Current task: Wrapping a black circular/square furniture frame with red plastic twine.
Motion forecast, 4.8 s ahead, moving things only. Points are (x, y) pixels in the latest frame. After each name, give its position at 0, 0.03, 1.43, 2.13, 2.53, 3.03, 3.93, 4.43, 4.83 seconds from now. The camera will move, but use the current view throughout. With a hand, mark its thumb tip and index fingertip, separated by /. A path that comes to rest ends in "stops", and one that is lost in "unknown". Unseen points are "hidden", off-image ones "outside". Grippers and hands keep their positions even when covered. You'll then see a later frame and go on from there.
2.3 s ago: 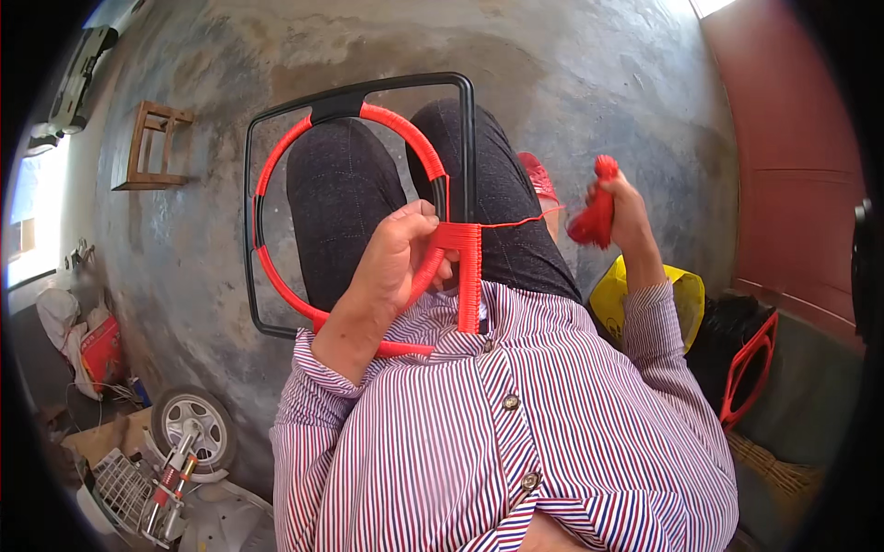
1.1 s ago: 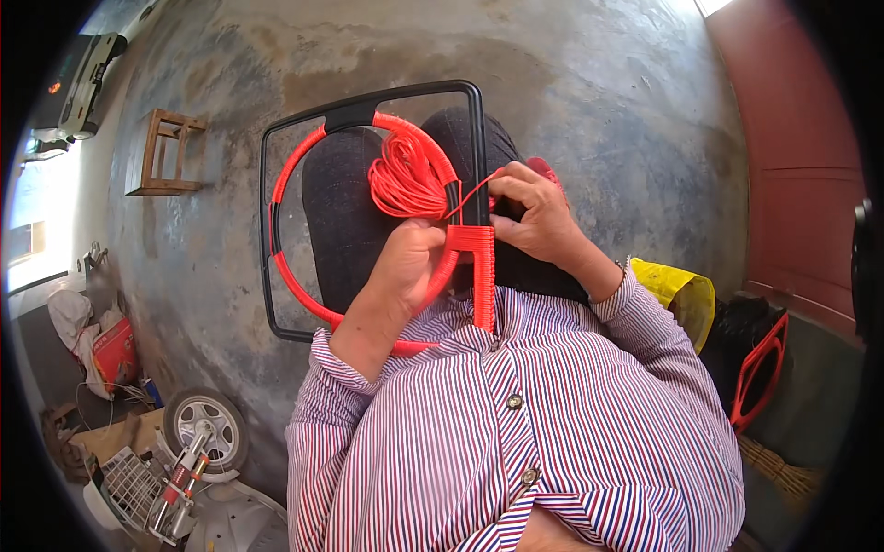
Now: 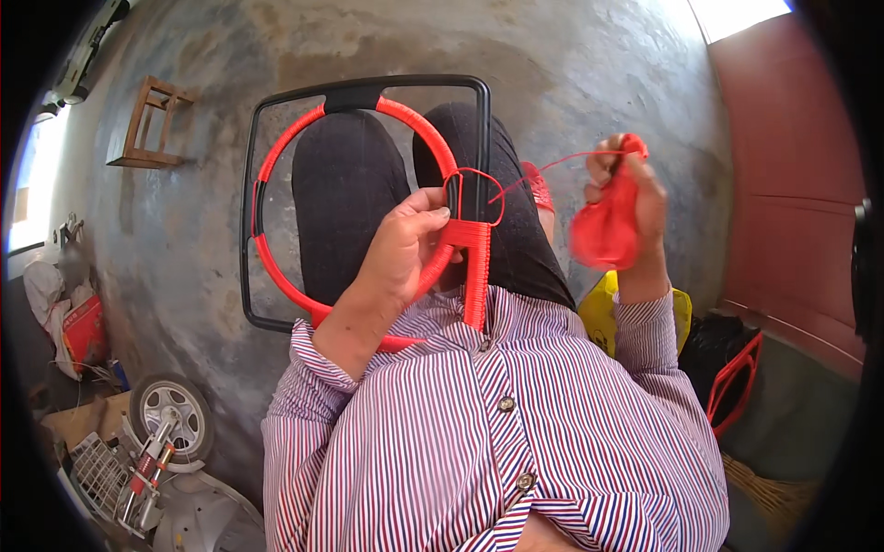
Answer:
bundle of red plastic twine: (609, 218) (593, 214) (681, 234) (649, 238) (513, 263) (496, 218) (559, 195) (634, 210) (548, 250)
left hand: (444, 211)/(461, 194) (445, 211)/(461, 195) (437, 206)/(448, 208) (438, 202)/(454, 208) (415, 190)/(456, 189) (426, 207)/(434, 184) (414, 198)/(414, 177) (425, 183)/(449, 174) (428, 205)/(452, 190)
right hand: (622, 157)/(608, 150) (609, 160)/(600, 152) (684, 198)/(685, 193) (650, 223)/(649, 215) (540, 270)/(515, 241) (517, 179)/(528, 107) (621, 168)/(613, 137) (673, 176)/(661, 155) (501, 204)/(508, 213)

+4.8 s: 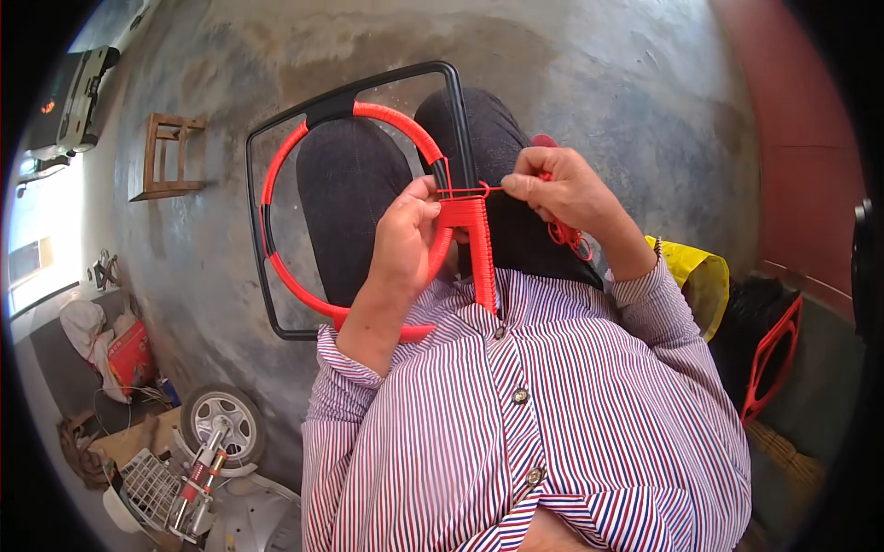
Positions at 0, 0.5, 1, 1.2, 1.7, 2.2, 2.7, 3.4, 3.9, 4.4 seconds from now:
bundle of red plastic twine: (564, 228) (576, 235) (584, 226) (577, 163) (466, 154) (395, 161) (543, 171) (539, 217) (601, 176) (737, 196)
left hand: (432, 197)/(454, 178) (434, 204)/(443, 204) (440, 201)/(446, 202) (424, 190)/(445, 185) (416, 193)/(422, 165) (450, 210)/(456, 175) (444, 201)/(462, 184) (456, 203)/(457, 194) (451, 196)/(458, 185) (445, 188)/(454, 189)
right hand: (506, 185)/(518, 193) (534, 196)/(556, 211) (548, 181)/(558, 192) (550, 111)/(562, 86) (515, 143)/(503, 117) (497, 214)/(496, 185) (616, 175)/(588, 159) (513, 201)/(518, 188) (587, 156)/(586, 143) (760, 158)/(753, 166)

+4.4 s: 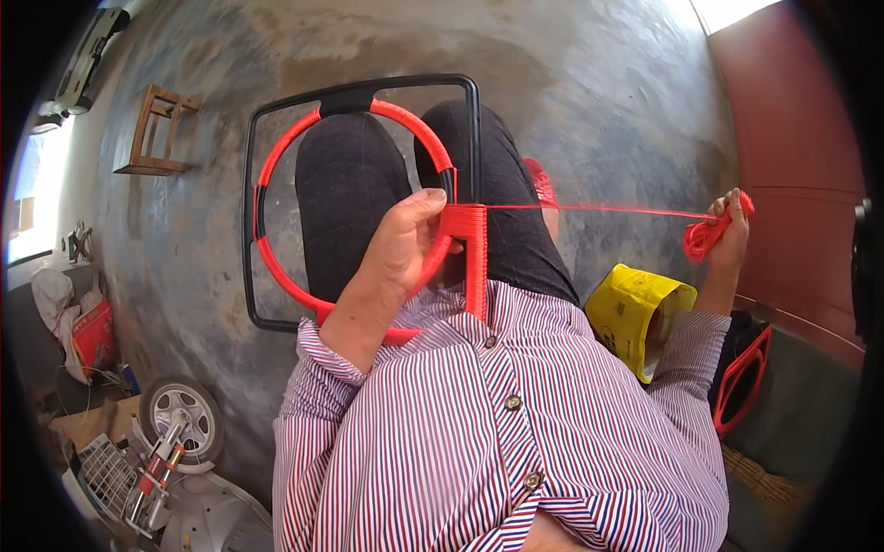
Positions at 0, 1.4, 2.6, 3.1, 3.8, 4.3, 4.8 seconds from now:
bundle of red plastic twine: (713, 229) (463, 183) (627, 201) (554, 206) (562, 231) (571, 189) (448, 163)
left hand: (443, 194)/(451, 197) (432, 209)/(427, 196) (422, 177)/(444, 167) (424, 200)/(447, 188) (432, 207)/(433, 208) (431, 196)/(444, 192) (420, 193)/(422, 176)
right hand: (738, 196)/(731, 203) (476, 200)/(472, 128) (627, 163)/(616, 151) (523, 191)/(535, 195) (537, 225)/(548, 226) (562, 183)/(573, 150) (463, 164)/(455, 121)

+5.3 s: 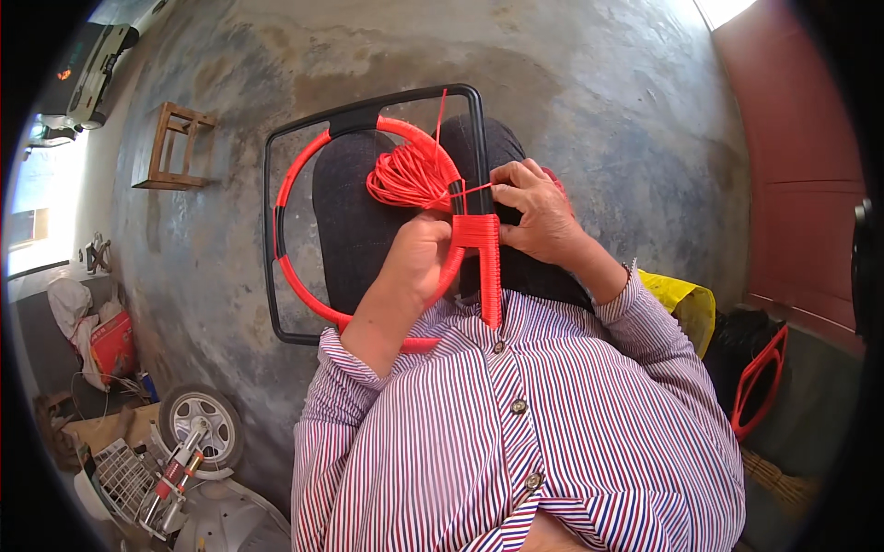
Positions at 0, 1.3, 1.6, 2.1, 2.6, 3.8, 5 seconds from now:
bundle of red plastic twine: (412, 179) (576, 212) (547, 249) (566, 251) (514, 198) (633, 165) (560, 210)
left hand: (457, 224)/(472, 199) (463, 217)/(463, 211) (463, 216)/(465, 210) (453, 200)/(453, 186) (415, 191)/(456, 195) (427, 198)/(438, 188) (449, 210)/(473, 204)
right hand: (496, 228)/(493, 199) (553, 198)/(554, 184) (531, 240)/(533, 218) (572, 275)/(545, 244) (512, 212)/(503, 190) (654, 110)/(645, 120) (553, 168)/(555, 187)

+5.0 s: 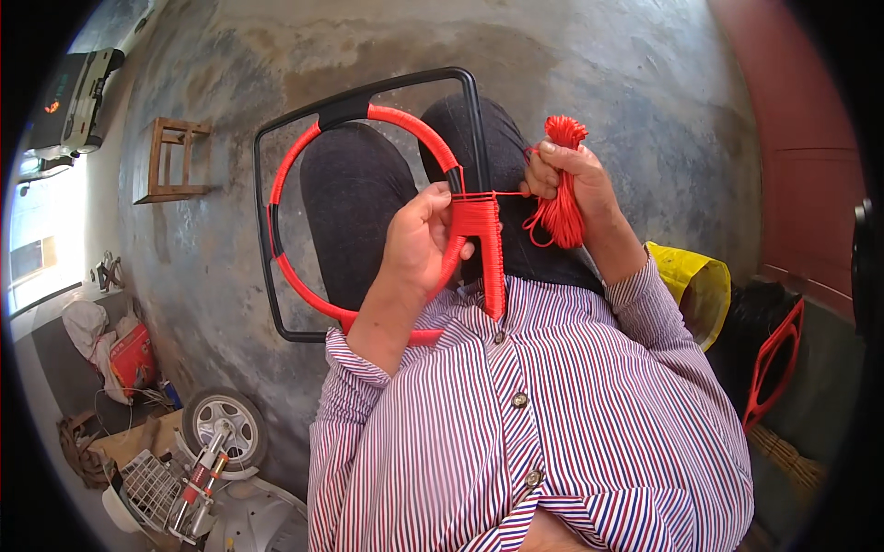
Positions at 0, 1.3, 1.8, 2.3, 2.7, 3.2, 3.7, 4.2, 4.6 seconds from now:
bundle of red plastic twine: (559, 186) (466, 139) (415, 141) (474, 167) (667, 178) (547, 181) (560, 181) (714, 162) (748, 173)
left hand: (443, 195)/(468, 187) (406, 183)/(422, 162) (447, 204)/(447, 181) (451, 207)/(464, 186) (450, 194)/(460, 172) (458, 202)/(461, 195) (456, 198)/(463, 190) (447, 184)/(473, 184) (434, 182)/(462, 183)
right hand: (548, 143)/(553, 162) (494, 156)/(480, 121) (501, 185)/(505, 161) (532, 182)/(517, 155) (703, 126)/(678, 120) (514, 175)/(517, 161) (541, 171)/(542, 157) (744, 133)/(737, 139) (771, 165)/(764, 156)

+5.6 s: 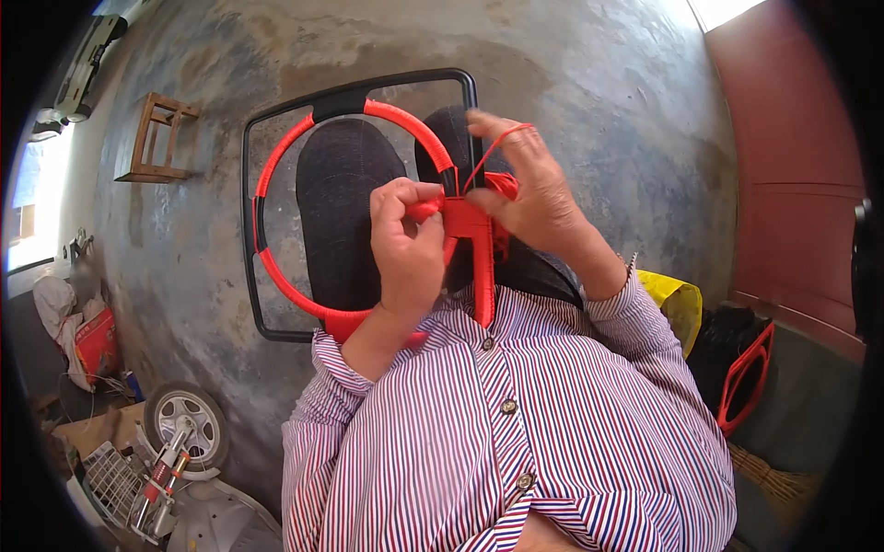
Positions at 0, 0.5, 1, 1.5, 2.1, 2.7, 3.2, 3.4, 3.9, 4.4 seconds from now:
bundle of red plastic twine: (477, 201) (478, 128) (564, 217) (614, 214) (546, 225) (562, 232) (567, 260) (566, 263) (534, 238) (516, 238)
left hand: (435, 218)/(434, 191) (436, 213)/(418, 175) (431, 188)/(446, 176) (426, 183)/(447, 173) (451, 200)/(467, 182) (442, 220)/(465, 197) (446, 222)/(449, 225) (436, 217)/(438, 219) (424, 238)/(442, 229) (437, 241)/(435, 232)
right hand: (480, 188)/(476, 116) (518, 136)/(518, 112) (557, 209)/(553, 201) (603, 207)/(609, 195) (537, 194)/(531, 182) (604, 188)/(599, 206) (582, 235)/(587, 241) (581, 222)/(577, 226) (499, 234)/(500, 239) (483, 240)/(488, 245)

